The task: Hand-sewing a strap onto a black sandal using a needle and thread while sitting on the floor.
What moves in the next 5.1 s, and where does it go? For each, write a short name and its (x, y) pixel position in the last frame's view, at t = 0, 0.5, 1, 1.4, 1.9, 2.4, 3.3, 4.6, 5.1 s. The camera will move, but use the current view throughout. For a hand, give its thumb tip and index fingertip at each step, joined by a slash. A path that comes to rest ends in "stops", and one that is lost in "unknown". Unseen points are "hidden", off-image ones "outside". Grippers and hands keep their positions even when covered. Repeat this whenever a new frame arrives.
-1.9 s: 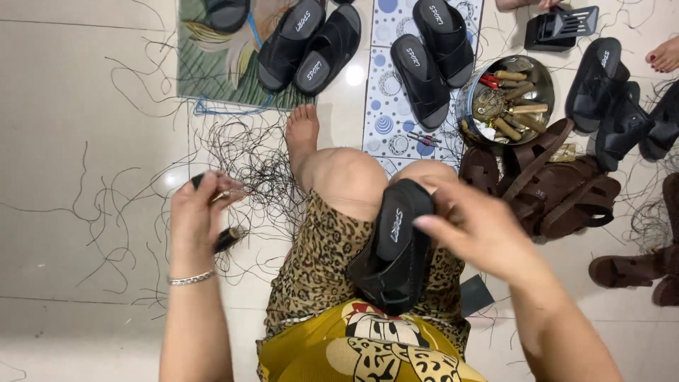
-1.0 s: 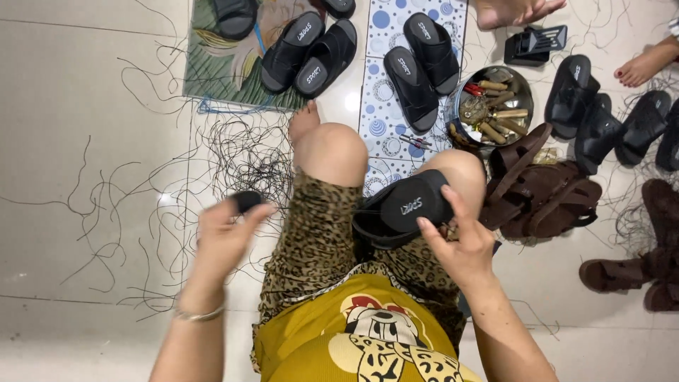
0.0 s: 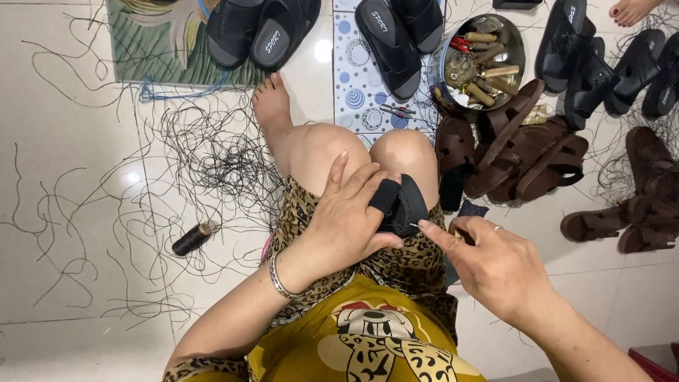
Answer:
wooden-handled sewing awl: (446, 236) (423, 222) (423, 227) (488, 240) (489, 263) (468, 265) (442, 244) (441, 230) (425, 223)
black sewing thread strand: hidden hidden hidden hidden hidden (446, 252) (353, 202) hidden hidden
left hand: (399, 244)/(393, 183) (397, 239)/(389, 174) (389, 264)/(398, 248) (389, 226)/(394, 205) (378, 205)/(388, 184) (369, 208)/(369, 181) (309, 202)/(343, 197) (341, 188)/(327, 153) (407, 237)/(386, 210)
right hand: (457, 249)/(428, 226) (429, 219)/(425, 210) (428, 234)/(422, 209) (496, 257)/(470, 216) (500, 232)/(490, 243) (462, 254)/(448, 257) (428, 247)/(425, 217) (458, 251)/(428, 221) (430, 230)/(430, 210)

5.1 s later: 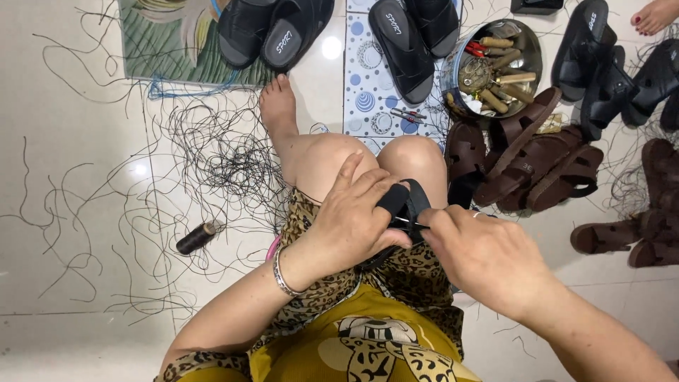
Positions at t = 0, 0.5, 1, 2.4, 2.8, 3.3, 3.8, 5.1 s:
wooden-handled sewing awl: (431, 229) (431, 232) (505, 245) outside (474, 248) (474, 257) (441, 241) (434, 236)
black sewing thread strand: hidden hidden hidden hidden (271, 216) (309, 205) (318, 216) hidden
left hand: (411, 244)/(391, 215) (389, 238)/(390, 234) (411, 239)/(411, 193) (343, 260)/(309, 278) (212, 178)/(260, 167) (396, 243)/(390, 246) (199, 177)/(185, 183) (395, 242)/(383, 247)
right hand: (436, 236)/(436, 216) (437, 242)/(437, 217) (490, 259)/(473, 227) (659, 167)/(661, 160) (447, 250)/(436, 251) (480, 245)/(464, 253) (468, 260)/(432, 231) (469, 251)/(439, 222)

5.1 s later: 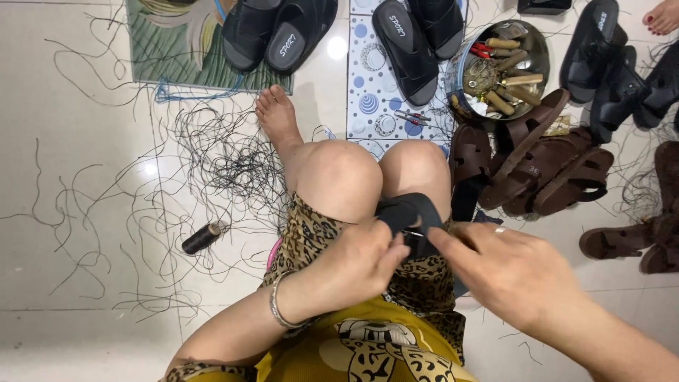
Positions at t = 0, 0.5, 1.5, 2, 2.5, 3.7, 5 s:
wooden-handled sewing awl: (437, 240) (494, 245) outside (475, 250) (465, 270) (500, 253) (442, 254)
black sewing thread strand: hidden (455, 238) (381, 222) (339, 212) hidden hidden hidden
left hand: (398, 245)/(385, 250) (400, 231)/(393, 226) (358, 260)/(337, 273) (250, 166)/(289, 182) (419, 248)/(382, 250) (262, 219)/(240, 231) (393, 264)/(391, 257)
right hand: (472, 256)/(443, 226) (481, 247)/(464, 244) (656, 157)/(661, 152) (457, 249)/(441, 253) (463, 256)/(448, 274) (465, 245)/(498, 197) (445, 258)/(442, 231)

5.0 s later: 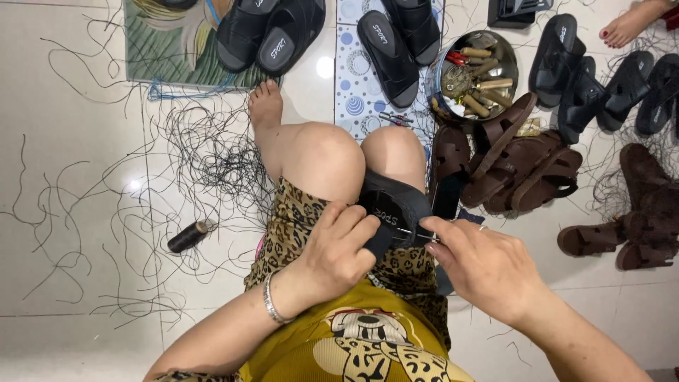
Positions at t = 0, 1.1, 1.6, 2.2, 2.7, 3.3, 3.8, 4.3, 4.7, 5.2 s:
wooden-handled sewing awl: (433, 240) (456, 242) (431, 239) (456, 247) (461, 247) (447, 242) (482, 259) (464, 270) (465, 260) (478, 259)
black sewing thread strand: hidden hidden hidden hidden hidden hidden (444, 246) (442, 233) (459, 232) hidden
left hand: (386, 247)/(384, 240) (393, 250)/(402, 207) (381, 235)/(383, 200) (393, 245)/(405, 195) (397, 253)/(405, 206) (390, 253)/(437, 206) (411, 243)/(422, 207) (416, 225)/(388, 241) (393, 224)/(391, 216) (368, 225)/(373, 198)
right hand: (435, 245)/(431, 217) (461, 257)/(432, 231) (435, 244)/(436, 223) (468, 260)/(447, 235) (465, 264)/(434, 230) (446, 252)/(433, 224) (472, 263)/(459, 259) (471, 231)/(457, 238) (453, 239)/(443, 254) (463, 260)/(460, 251)

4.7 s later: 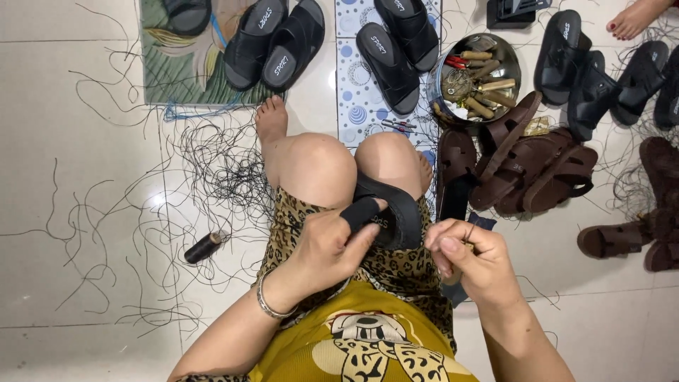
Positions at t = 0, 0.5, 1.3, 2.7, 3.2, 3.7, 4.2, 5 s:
wooden-handled sewing awl: (458, 259) (474, 258) (457, 264) (459, 268) (486, 247) (434, 238) (418, 232) (512, 241)
black sewing thread strand: (448, 230) hidden hidden (446, 248) hidden hidden hidden (462, 231)
left hand: (380, 225)/(379, 217) (356, 227)/(359, 201) (355, 242)/(364, 221) (191, 163)/(224, 174) (392, 249)/(371, 254) (257, 183)/(245, 164) (399, 249)/(387, 207) (378, 226)/(369, 234)
right hand: (445, 238)/(437, 254) (460, 260)/(455, 251) (432, 264)/(430, 266) (451, 247)/(433, 263) (456, 257)/(447, 232) (452, 254)/(417, 230) (433, 241)/(422, 218) (513, 249)/(492, 216)

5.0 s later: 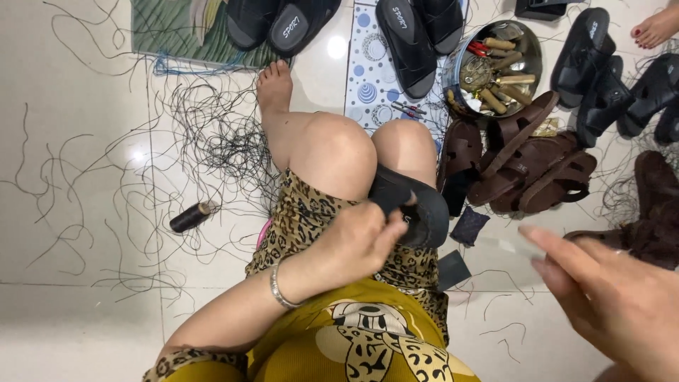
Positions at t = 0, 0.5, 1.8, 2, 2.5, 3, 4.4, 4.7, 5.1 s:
black SPORT sandal: (412, 209) (403, 212) (400, 221) (400, 221) (400, 221) (400, 221) (411, 216) stops
wooden-handled sewing awl: (536, 258) (497, 291) (459, 254) (476, 270) (486, 263) (466, 247) (537, 260) (483, 262) (484, 274)
black sewing thread strand: (483, 240) hidden (343, 227) (322, 202) hidden hidden hidden hidden hidden
left hand: (398, 227)/(387, 235) (374, 211)/(387, 190) (324, 211)/(359, 208) (209, 138)/(241, 147) (353, 205)/(360, 180) (199, 155)/(183, 158) (396, 225)/(384, 225) (402, 230)/(380, 244) (393, 226)/(398, 196)
right hand: (536, 266)/(518, 230) (476, 297)/(470, 289) (443, 252)/(434, 226) (454, 268)/(442, 271) (489, 231)/(475, 259) (469, 265)/(452, 232) (539, 266)/(521, 231) (476, 259)/(475, 277) (457, 280)/(451, 259)

